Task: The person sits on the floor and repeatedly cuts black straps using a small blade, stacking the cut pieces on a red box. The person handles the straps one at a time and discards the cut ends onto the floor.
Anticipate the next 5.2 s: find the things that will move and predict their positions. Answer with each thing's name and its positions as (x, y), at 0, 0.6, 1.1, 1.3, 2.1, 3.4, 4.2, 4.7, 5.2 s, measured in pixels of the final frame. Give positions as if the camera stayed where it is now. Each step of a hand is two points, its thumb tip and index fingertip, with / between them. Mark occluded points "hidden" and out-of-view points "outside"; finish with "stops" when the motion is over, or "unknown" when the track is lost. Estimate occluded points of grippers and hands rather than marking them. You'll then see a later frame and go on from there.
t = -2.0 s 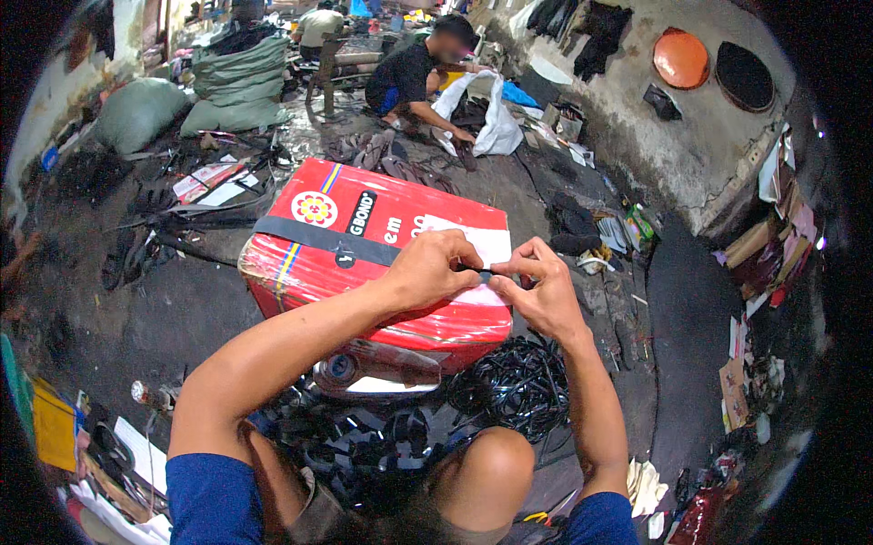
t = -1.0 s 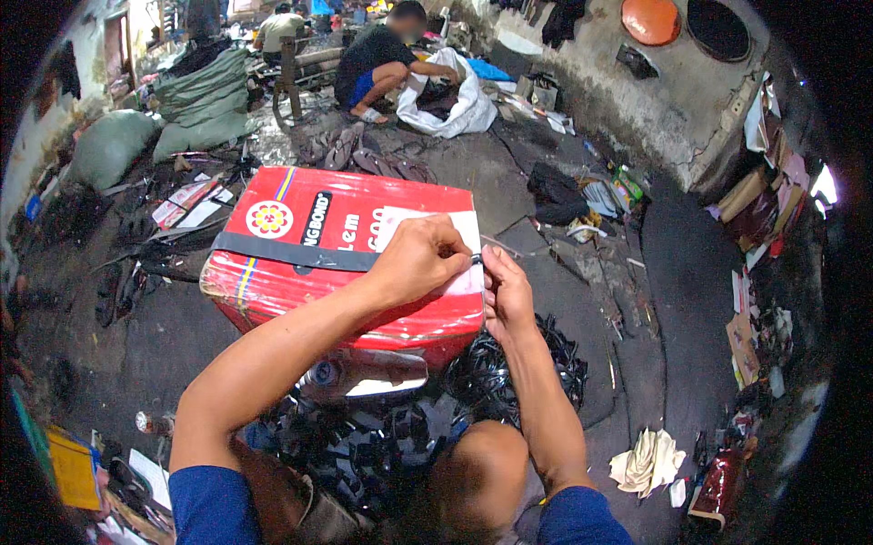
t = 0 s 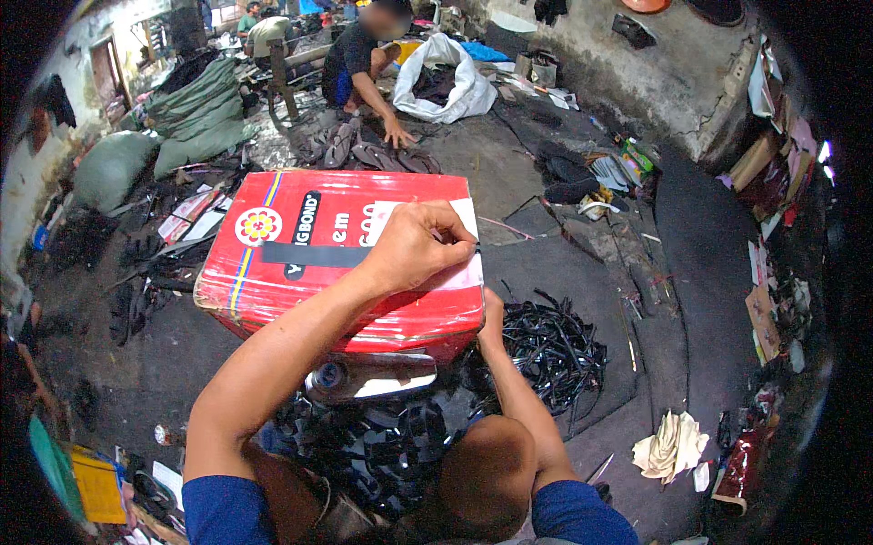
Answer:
black strap: (363, 256) (482, 300) (478, 299) (492, 298) hidden hidden hidden hidden hidden
black strap: hidden hidden hidden hidden hidden (551, 399) (323, 264) (293, 255) (318, 262)
left hand: (466, 246)/(465, 245) (472, 247)/(472, 244) (455, 257)/(465, 250) (459, 258)/(472, 249) (466, 308)/(488, 279) (345, 435)/(344, 394) (203, 255)/(199, 260) (378, 229)/(377, 184) (435, 270)/(432, 253)
right hand: (472, 289)/(469, 297) (480, 345)/(481, 354) (500, 349)/(505, 352) (528, 341)/(533, 345) (436, 426)/(441, 425) (538, 314)/(542, 319) (470, 278)/(482, 281) (433, 256)/(440, 232) (456, 268)/(459, 251)

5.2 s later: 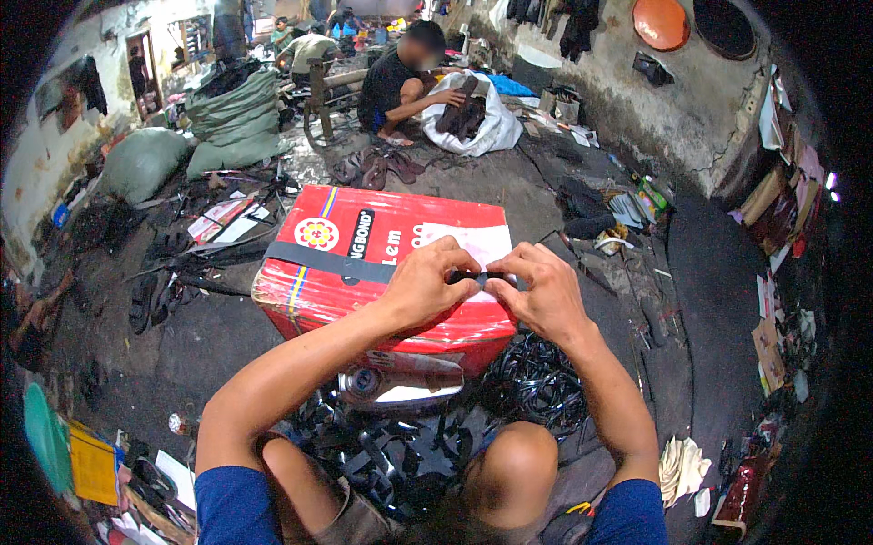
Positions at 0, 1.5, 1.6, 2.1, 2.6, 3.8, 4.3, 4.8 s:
black strap: (371, 271) (383, 270) (385, 271) (394, 266) (392, 274) (535, 321) (571, 316) hidden
left hand: (476, 286)/(473, 272) (494, 274)/(490, 272) (495, 275)/(491, 275) (509, 273)/(502, 275) (500, 274)/(497, 273) (498, 278)/(513, 272) (506, 310)/(520, 265) (512, 314)/(529, 267)
right hand: (495, 286)/(497, 272) (508, 265)/(512, 280) (513, 266)/(518, 283) (532, 233)/(525, 261) (500, 306)/(500, 314) (536, 382)/(537, 384) (607, 361)/(609, 370) (461, 441)/(471, 449)

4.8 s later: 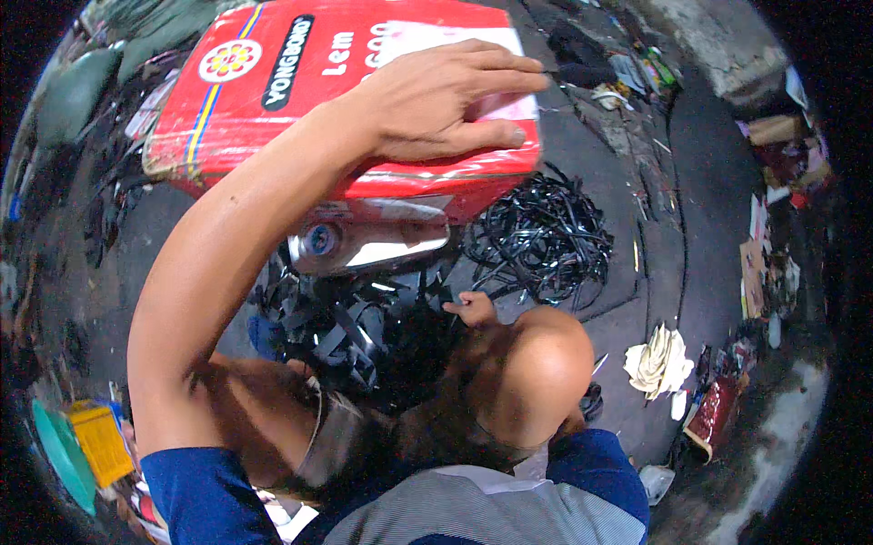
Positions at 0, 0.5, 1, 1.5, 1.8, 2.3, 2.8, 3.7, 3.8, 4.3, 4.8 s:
black strap: hidden (512, 266) (562, 190) (527, 294) (429, 139) (316, 93) (309, 95) (307, 92) (309, 92) (328, 89) (337, 87)
left hand: (518, 141)/(540, 81) (517, 239)/(491, 224) (498, 300)/(483, 291) (510, 367)/(543, 207) (342, 185)/(318, 196) (182, 79)/(179, 62) (468, 87)/(461, 74) (463, 90)/(456, 85) (465, 88)/(459, 86) (502, 83)/(498, 81) (510, 83)/(506, 80)
right hand: (443, 299)/(455, 307) (538, 259)/(528, 261) (622, 159)/(615, 159) (556, 290)/(555, 271) (522, 141)/(523, 140) (477, 72)/(475, 65) (489, 89)/(489, 78) (490, 89)/(492, 83) (490, 87)/(495, 83) (517, 75)/(521, 99) (536, 37)/(521, 73)

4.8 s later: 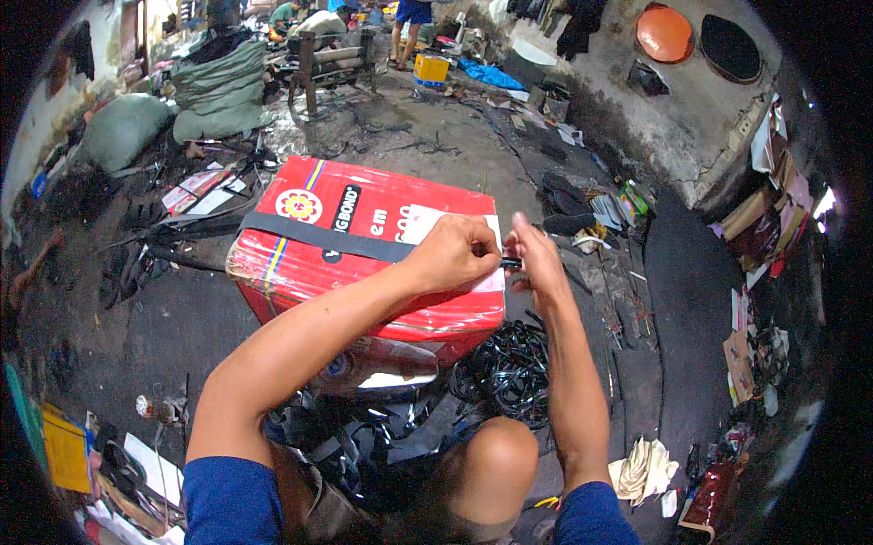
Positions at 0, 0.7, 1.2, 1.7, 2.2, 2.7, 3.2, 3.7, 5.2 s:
black strap: (371, 248) (492, 319) (491, 358) (565, 307) (524, 304) (610, 311) hidden hidden hidden
black strap: hidden hidden hidden hidden hidden hidden hidden (449, 373) (557, 341)
left hand: (493, 257)/(490, 254) (479, 257)/(476, 254) (514, 279)/(507, 259) (479, 318)/(466, 326) (402, 304)/(390, 317) (396, 451)/(397, 432) (359, 488)/(351, 475) (441, 388)/(410, 377) (459, 443)/(449, 437)
right hand: (515, 217)/(503, 246) (460, 370)/(460, 376) (507, 354)/(511, 352) (658, 252)/(655, 256) (671, 276)/(671, 282) (679, 269)/(683, 283) (615, 330)/(620, 323) (457, 397)/(448, 348) (682, 224)/(671, 209)

